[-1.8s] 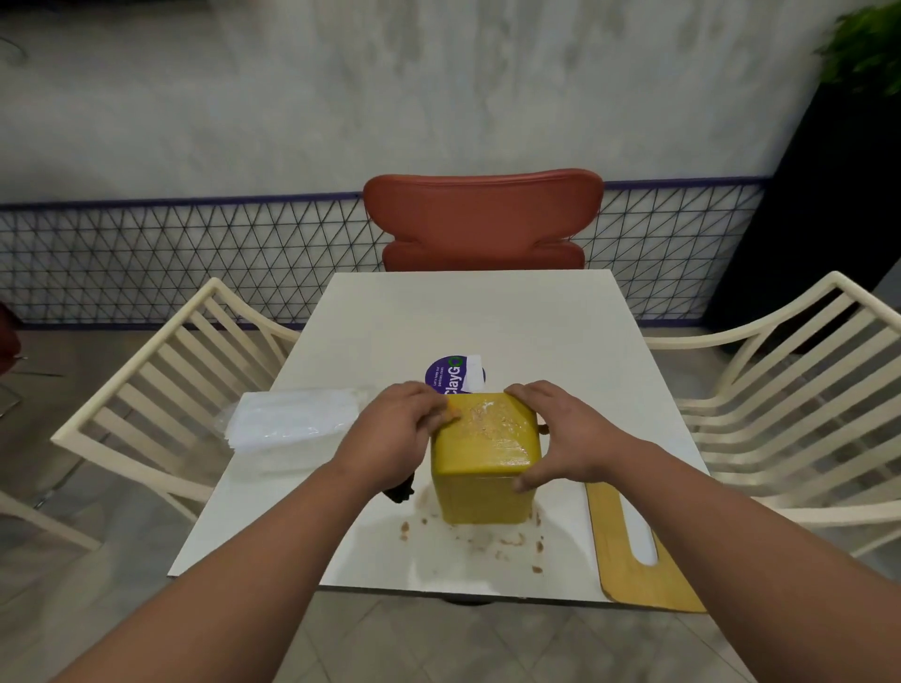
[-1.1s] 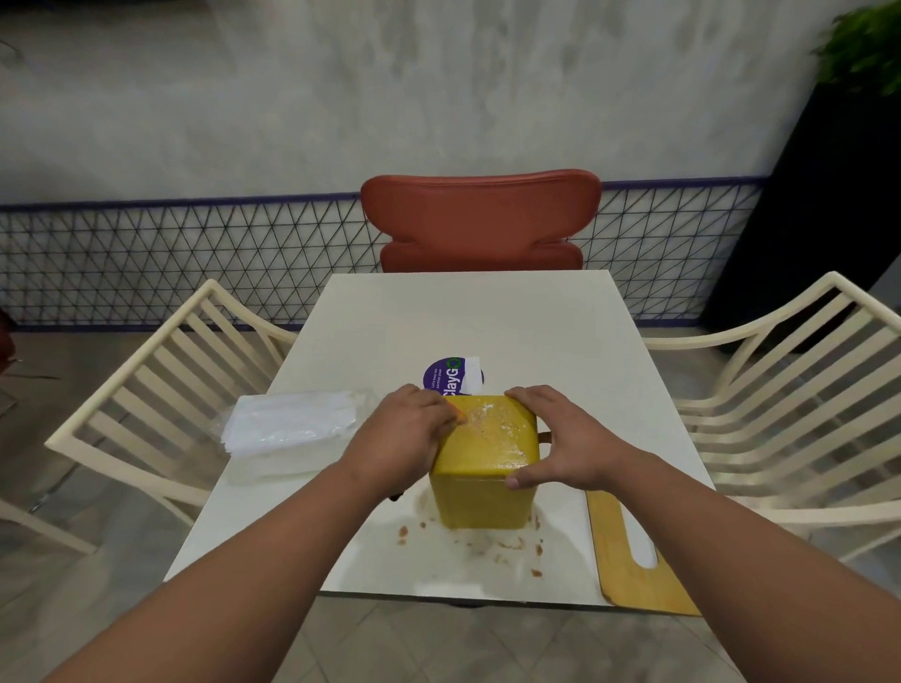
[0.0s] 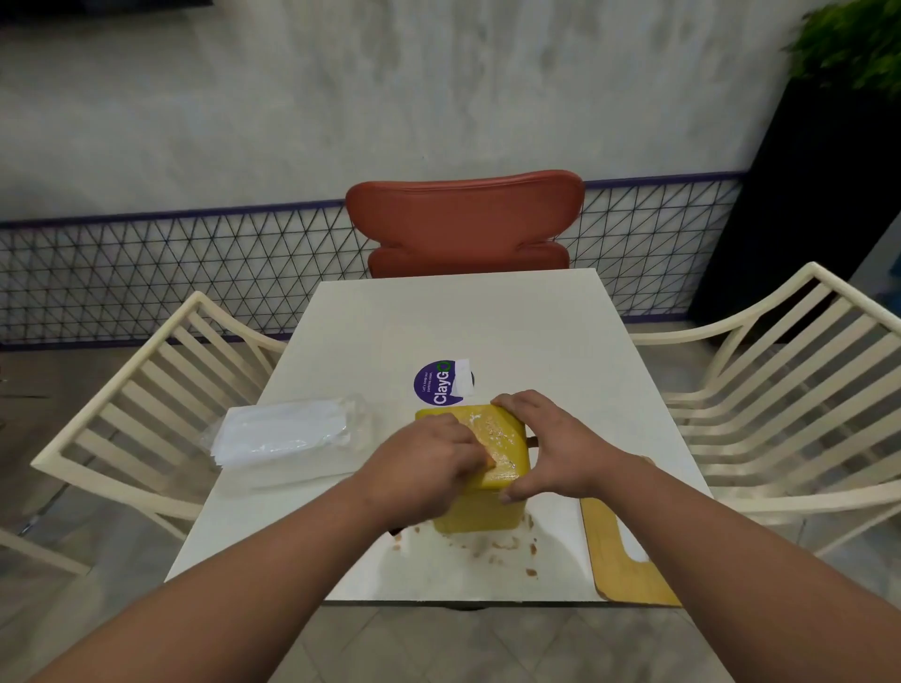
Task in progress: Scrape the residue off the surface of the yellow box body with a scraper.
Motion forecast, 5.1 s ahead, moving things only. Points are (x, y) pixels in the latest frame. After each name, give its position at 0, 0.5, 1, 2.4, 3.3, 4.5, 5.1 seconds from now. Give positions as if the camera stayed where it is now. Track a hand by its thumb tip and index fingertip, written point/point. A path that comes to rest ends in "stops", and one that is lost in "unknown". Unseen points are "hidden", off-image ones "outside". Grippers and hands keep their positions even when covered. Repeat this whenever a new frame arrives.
yellow box body: (486, 472) (489, 477) (481, 485) (475, 471) (485, 503) (483, 467) (489, 478)
round patterned cloth: (396, 530) (393, 439) (506, 459) (409, 469) (440, 512) (446, 448) (483, 443)
left hand: (464, 474)/(483, 476) (487, 418)/(494, 413) (479, 467)/(505, 473) (428, 427)/(448, 426) (496, 467)/(528, 477) (448, 398)/(437, 427) (484, 427)/(485, 410)

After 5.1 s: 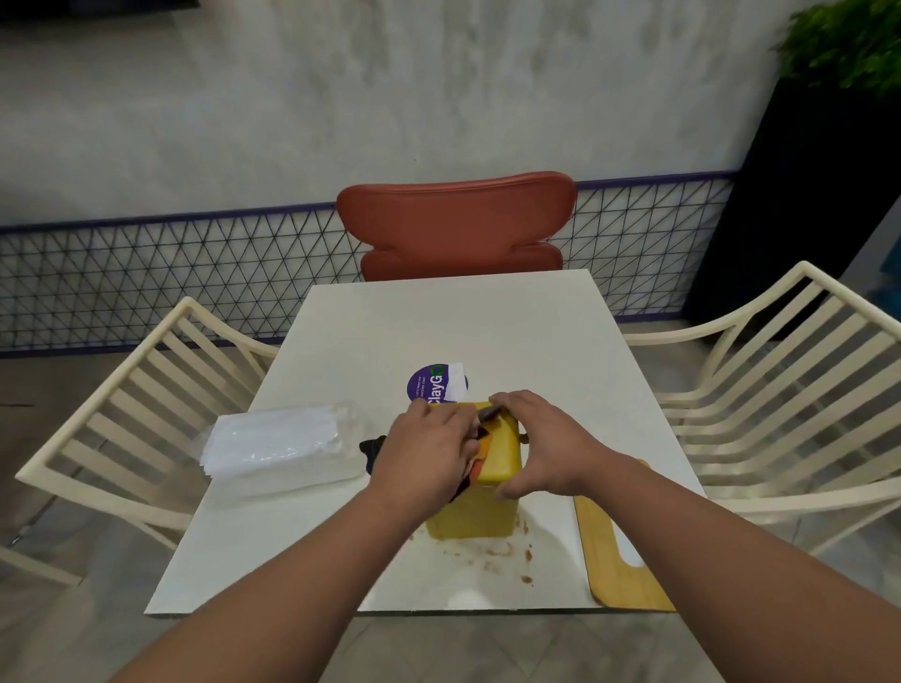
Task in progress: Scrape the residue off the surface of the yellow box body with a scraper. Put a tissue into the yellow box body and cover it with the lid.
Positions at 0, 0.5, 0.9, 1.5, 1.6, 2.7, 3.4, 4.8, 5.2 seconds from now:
yellow box body: (481, 486) (480, 509) (469, 472) (449, 457) (455, 450) (426, 459) (452, 484) (473, 514) (473, 514)
round patterned cloth: (474, 451) (409, 440) (406, 479) (363, 485) (356, 486) (486, 481) (344, 508) (338, 544) (387, 462)
left hand: (475, 434)/(477, 417) (491, 462)/(513, 449) (403, 442)/(420, 431) (351, 452)/(358, 446) (342, 453)/(349, 446) (485, 460)/(487, 441) (367, 466)/(362, 470) (342, 481)/(343, 500) (382, 400)/(420, 427)
right hand: (492, 495)/(486, 398) (496, 499)/(487, 401) (491, 498)/(489, 396) (470, 473)/(447, 371) (494, 474)/(480, 369) (504, 523)/(515, 421) (524, 531)/(520, 424) (532, 487)/(550, 462) (415, 429)/(416, 431)

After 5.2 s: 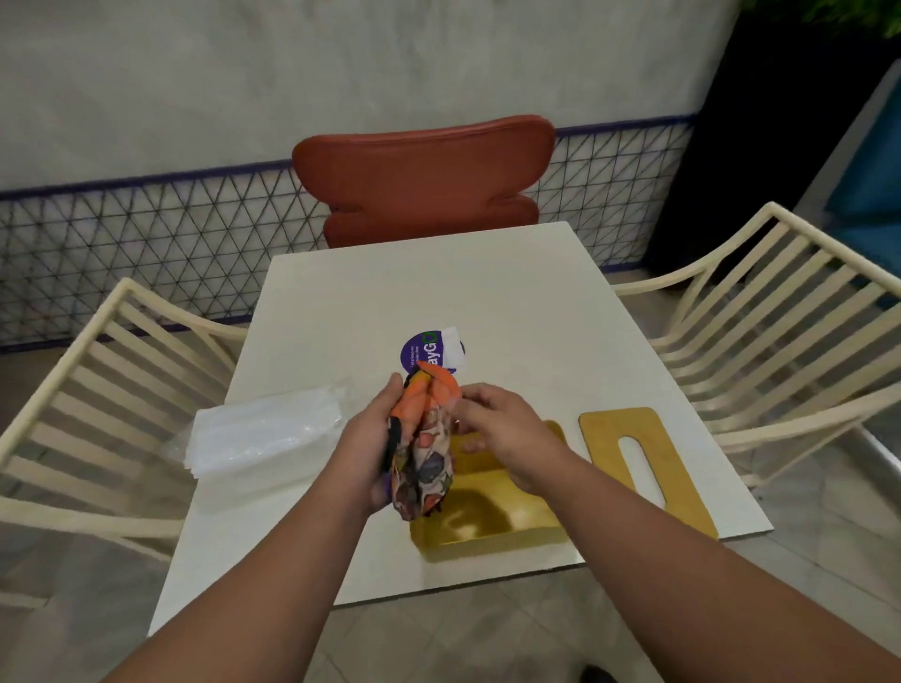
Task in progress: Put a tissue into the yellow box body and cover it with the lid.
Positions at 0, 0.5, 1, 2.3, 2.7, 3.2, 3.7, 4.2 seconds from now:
round patterned cloth: (421, 442) (527, 355) (544, 386) stops
clear plastic bag: (272, 444) (272, 444) (272, 444) (284, 439) (288, 436) (291, 439) stops
left hand: (405, 375)/(445, 400) (496, 345)/(501, 333) (516, 365)/(507, 355) (153, 468)/(161, 469) (194, 425)/(212, 441) (231, 432)/(242, 444) (231, 434)/(240, 446) (217, 441)/(237, 446)
right hand: (443, 403)/(442, 405) (558, 329)/(555, 327) (574, 364)/(572, 360) (337, 388)/(354, 394) (346, 391)/(351, 395) (364, 388)/(353, 395) (356, 387)/(350, 395) (356, 383)/(354, 392)

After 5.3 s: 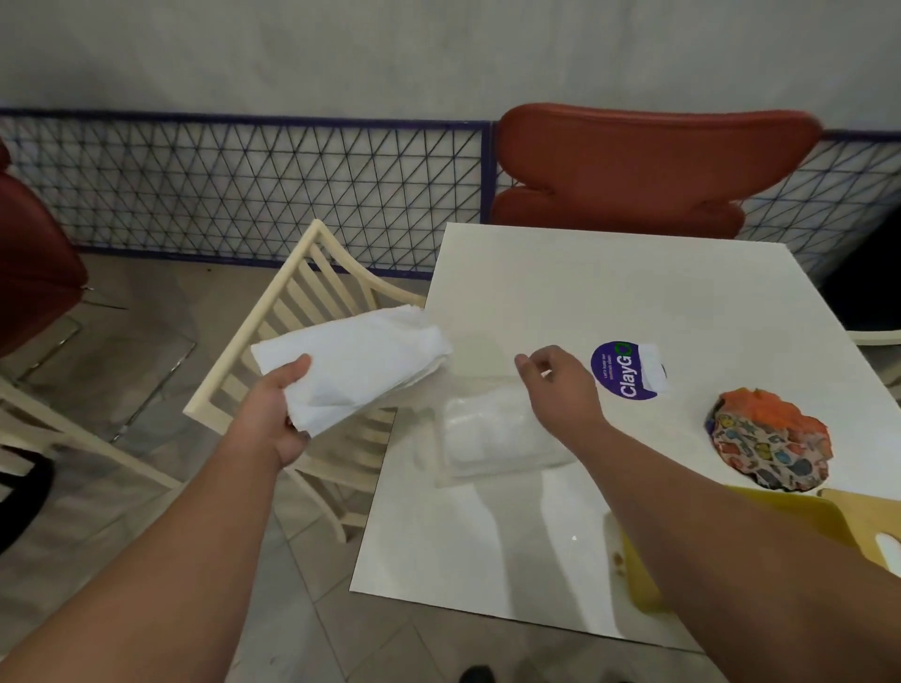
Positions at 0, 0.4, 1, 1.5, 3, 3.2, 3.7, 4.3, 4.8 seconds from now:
yellow box body: (753, 542) (753, 542) (753, 542) (753, 542) (753, 542) (753, 542) (753, 542) (753, 542) (774, 577)
white tissue stack: (355, 366) (558, 243) (764, 462) (788, 515) (741, 561) (723, 560) (708, 554) (707, 554) (684, 562)
left hand: (316, 359)/(319, 356) (501, 240)/(508, 242) (718, 434)/(702, 438) (789, 514)/(736, 492) (712, 506)/(693, 473) (708, 557)/(703, 533) (698, 554)/(695, 528) (682, 551)/(689, 528) (705, 505)/(708, 484)
right hand: (521, 355)/(528, 368) (612, 354)/(571, 382) (876, 434)/(846, 442) (877, 481)/(861, 495) (806, 525)/(808, 495) (776, 555)/(750, 530) (763, 585)/(732, 529) (767, 572)/(745, 530) (745, 488)/(735, 469)

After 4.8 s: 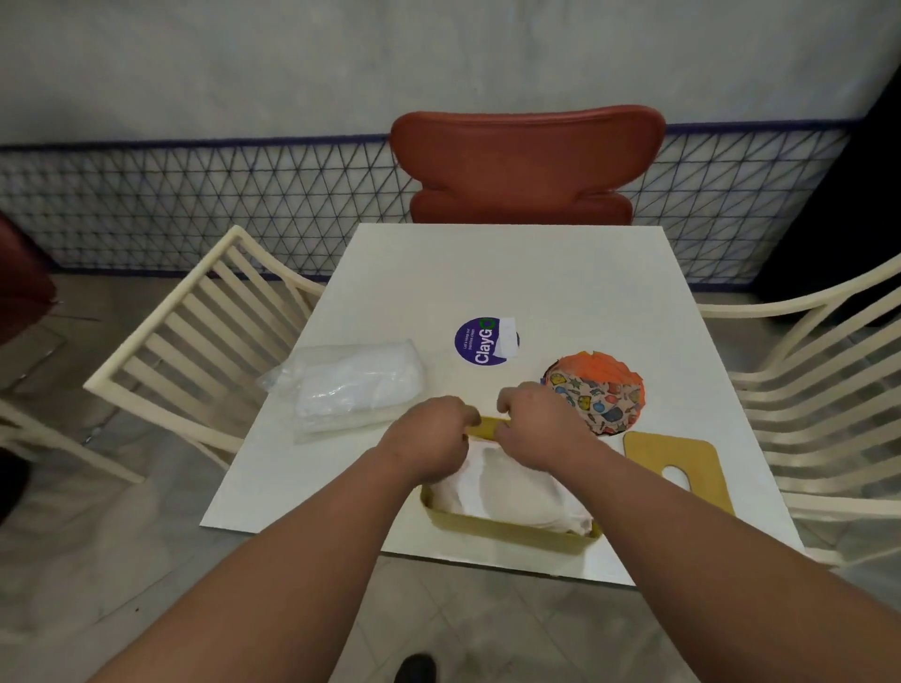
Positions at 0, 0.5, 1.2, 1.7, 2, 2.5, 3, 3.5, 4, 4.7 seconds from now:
white tissue stack: (359, 384) (359, 384) (357, 391) (358, 392) (357, 394) (336, 389) (304, 402) (272, 401) (211, 368) (325, 221)
clear plastic bag: (349, 384) (322, 373) (324, 372) (332, 375) (334, 377) (339, 380) (357, 383) (344, 377) (331, 376) (319, 377)
left hand: (461, 431)/(478, 418) (275, 370)/(277, 379) (301, 382)/(290, 413) (328, 388)/(322, 391) (330, 392)/(329, 390) (304, 382)/(307, 386) (267, 397)/(278, 397) (231, 395)/(245, 395) (162, 368)/(184, 363) (270, 245)/(292, 240)
right hand: (496, 416)/(502, 405) (398, 349)/(418, 343) (403, 355)/(418, 372) (406, 363)/(417, 375) (407, 363)/(423, 370) (432, 368)/(431, 373) (431, 361)/(439, 361) (352, 386)/(366, 351) (348, 388)/(359, 356) (405, 321)/(369, 347)

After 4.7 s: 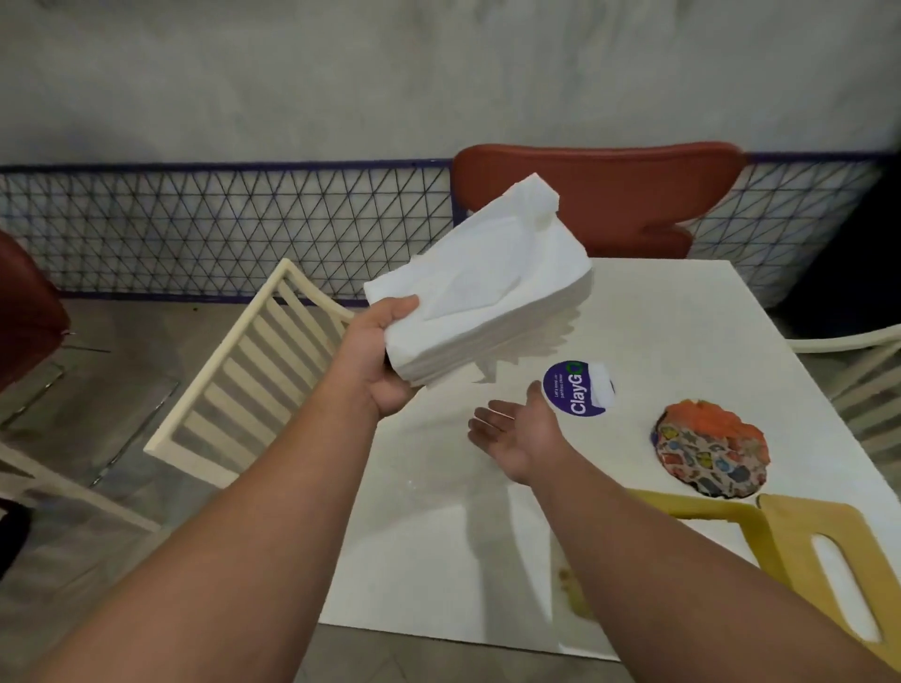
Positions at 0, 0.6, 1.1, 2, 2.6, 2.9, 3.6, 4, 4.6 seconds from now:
white tissue stack: (481, 282) (611, 443) (685, 502) (680, 555) stops
left hand: (422, 310)/(439, 301) (557, 434)/(554, 423) (645, 494)/(634, 474) (638, 533)/(603, 509) (637, 521)/(593, 481) (631, 550)/(634, 520) (622, 564)/(632, 568) (625, 531)/(621, 534) (641, 546)/(638, 497)
right hand: (532, 381)/(484, 407) (662, 414)/(645, 409) (745, 457)/(727, 449) (713, 541)/(741, 523) (722, 537)/(763, 486) (725, 560)/(701, 501) (739, 585)/(724, 566) (725, 569)/(737, 570) (715, 556)/(730, 561)

